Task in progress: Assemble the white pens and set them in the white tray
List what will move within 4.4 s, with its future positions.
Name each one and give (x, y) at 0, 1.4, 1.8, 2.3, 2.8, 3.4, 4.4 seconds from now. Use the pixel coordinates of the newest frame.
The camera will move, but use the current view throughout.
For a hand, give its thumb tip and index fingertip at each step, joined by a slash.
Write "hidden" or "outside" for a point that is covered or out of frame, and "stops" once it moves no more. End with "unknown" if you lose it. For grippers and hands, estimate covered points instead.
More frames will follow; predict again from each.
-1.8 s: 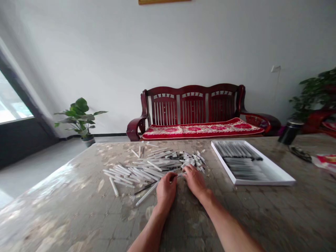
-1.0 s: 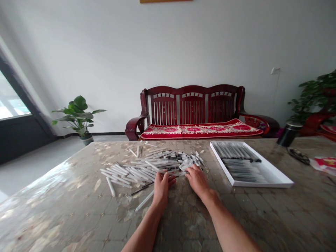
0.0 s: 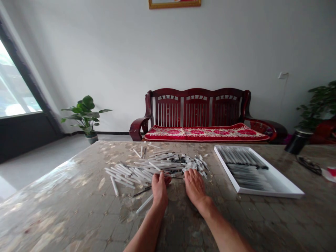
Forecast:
white pen: (163, 174) (175, 178) (173, 174) (173, 174) (174, 174) stops
small pen tip: hidden hidden hidden (201, 167) (184, 174) (184, 174) hidden
left hand: (164, 170)/(164, 174) (180, 173)/(178, 178) (172, 173)/(171, 174) (172, 172)/(171, 173) (173, 172)/(172, 174) (176, 171)/(173, 175) (177, 173)/(175, 177)
right hand: (188, 176)/(183, 177) (181, 176)/(179, 163) (210, 173)/(204, 170) (202, 169)/(199, 167) (185, 177)/(182, 171) (186, 177)/(183, 172) (185, 173)/(184, 182)

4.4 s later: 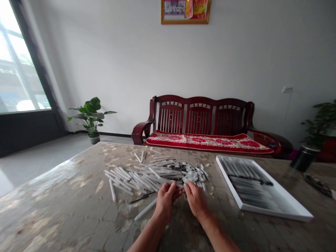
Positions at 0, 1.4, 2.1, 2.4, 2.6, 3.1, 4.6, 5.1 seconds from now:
white pen: (175, 185) (175, 184) (175, 184) (176, 184) (176, 182) (169, 184) (178, 185) (197, 175)
translucent pen cap: hidden hidden hidden hidden hidden (204, 182) (186, 189) hidden
left hand: (177, 182)/(175, 186) (177, 180)/(174, 187) (177, 182)/(174, 187) (177, 181)/(175, 186) (174, 184)/(170, 179) (172, 180)/(172, 181) (178, 183)/(175, 185) (182, 185)/(179, 181)
right hand: (185, 183)/(184, 192) (184, 182)/(184, 190) (183, 183)/(183, 190) (185, 182)/(186, 193) (186, 183)/(188, 195) (209, 184)/(200, 181) (185, 193)/(183, 195) (197, 177)/(194, 177)

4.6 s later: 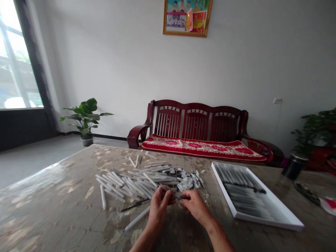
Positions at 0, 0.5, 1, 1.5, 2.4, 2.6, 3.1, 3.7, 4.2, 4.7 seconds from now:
white pen: (172, 193) (192, 182) (244, 186) (237, 185) hidden hidden hidden hidden hidden hidden
white pen: hidden hidden hidden hidden hidden (166, 191) (159, 187) stops
left hand: (172, 190)/(170, 192) (177, 192)/(173, 188) (177, 195)/(176, 194) (175, 194)/(174, 194) (167, 190)/(171, 194) (168, 188)/(171, 190) (166, 185)/(166, 191) (166, 188)/(165, 187) (166, 186)/(165, 190) (165, 185)/(164, 189)
right hand: (179, 201)/(178, 202) (192, 184)/(189, 184) (250, 185)/(247, 186) (250, 186)/(244, 187) (177, 180)/(176, 181) (178, 193)/(174, 193) (197, 180)/(192, 178) (208, 180)/(204, 178) (204, 180)/(203, 180) (204, 182)/(204, 181)

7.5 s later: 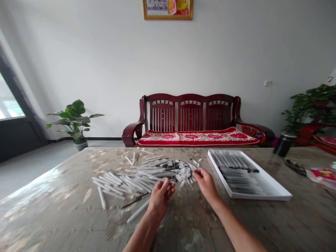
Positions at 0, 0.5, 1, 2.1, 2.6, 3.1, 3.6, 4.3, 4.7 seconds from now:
small pen tip: hidden hidden (191, 158) (176, 181) (176, 181) hidden hidden hidden hidden
right hand: (194, 173)/(194, 175) (201, 168)/(198, 164) (193, 159)/(191, 161) (176, 183)/(175, 182) (175, 182)/(175, 182) (179, 180)/(178, 188) (177, 182)/(176, 188) (176, 183)/(176, 188) (188, 176)/(183, 176)

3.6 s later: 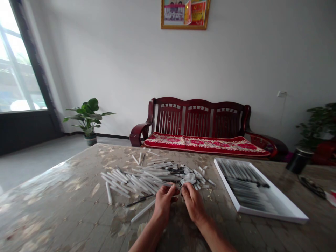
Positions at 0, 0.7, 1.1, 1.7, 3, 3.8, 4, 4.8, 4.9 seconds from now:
white pen: (173, 186) (172, 186) (169, 185) (169, 185) (169, 184) (181, 186) (181, 186) (182, 189) (182, 190)
left hand: (177, 185)/(174, 187) (178, 185)/(175, 188) (175, 183)/(172, 186) (175, 182)/(172, 186) (173, 185)/(174, 187) (175, 190)/(178, 188) (174, 190)/(177, 188) (177, 193)/(179, 193) (177, 193)/(178, 194)
right hand: (182, 186)/(181, 193) (181, 188)/(181, 193) (193, 183)/(188, 181) (195, 186)/(191, 184) (190, 183)/(188, 183) (195, 183)/(192, 180) (197, 183)/(193, 180) (193, 186)/(190, 187) (192, 185)/(191, 192)

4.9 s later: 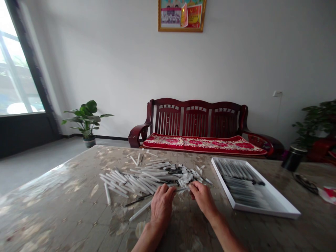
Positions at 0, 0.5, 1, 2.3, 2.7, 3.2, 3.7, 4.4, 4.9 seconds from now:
white pen: (180, 189) (181, 189) (180, 189) (240, 182) hidden hidden hidden hidden hidden
white pen barrel: hidden hidden hidden (170, 187) (164, 186) (165, 185) (160, 183) stops
left hand: (174, 192)/(176, 193) (174, 194)/(177, 196) (173, 192)/(176, 192) (171, 191)/(175, 192) (163, 184)/(166, 186) (168, 186)/(172, 189) (165, 180)/(167, 185) (163, 179)/(163, 184) (163, 180)/(163, 184)
right hand: (189, 185)/(188, 191) (189, 184)/(187, 189) (187, 186)/(181, 183) (248, 185)/(243, 183) (186, 177)/(182, 177) (174, 177)/(173, 177) (177, 176)/(174, 178) (178, 171)/(177, 170) (179, 171)/(178, 171)

